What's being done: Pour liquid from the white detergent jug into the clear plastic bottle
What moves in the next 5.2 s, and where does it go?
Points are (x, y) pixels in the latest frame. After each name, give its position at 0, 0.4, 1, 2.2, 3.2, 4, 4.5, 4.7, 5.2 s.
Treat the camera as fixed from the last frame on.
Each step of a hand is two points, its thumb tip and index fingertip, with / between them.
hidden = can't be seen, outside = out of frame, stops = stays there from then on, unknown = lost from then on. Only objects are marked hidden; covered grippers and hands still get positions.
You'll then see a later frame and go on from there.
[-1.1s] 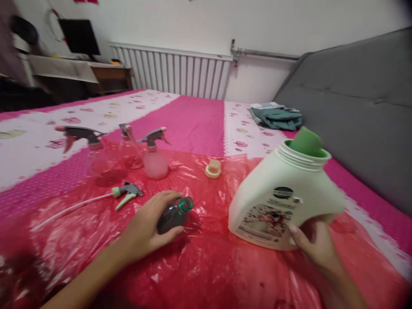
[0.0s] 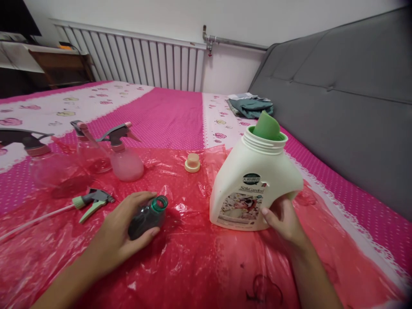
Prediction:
right hand: (258, 204)/(261, 180) (262, 205)/(261, 179) (258, 207)/(257, 182) (259, 208)/(258, 182) (259, 207)/(257, 181) (254, 217)/(246, 192) (253, 216)/(250, 200) (256, 215)/(249, 195) (257, 209)/(254, 182)

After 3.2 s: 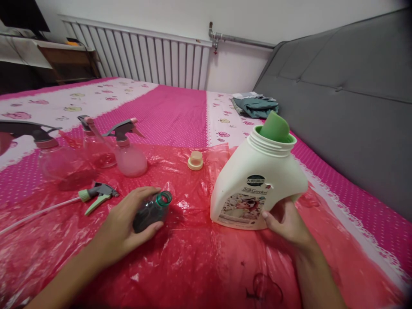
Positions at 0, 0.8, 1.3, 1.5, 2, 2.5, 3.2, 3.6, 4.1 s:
right hand: (261, 206)/(260, 181) (256, 216)/(249, 190) (255, 215)/(252, 199) (258, 214)/(252, 194) (259, 208)/(257, 181) (260, 208)/(256, 184) (257, 208)/(255, 181) (261, 203)/(256, 183) (262, 205)/(256, 184)

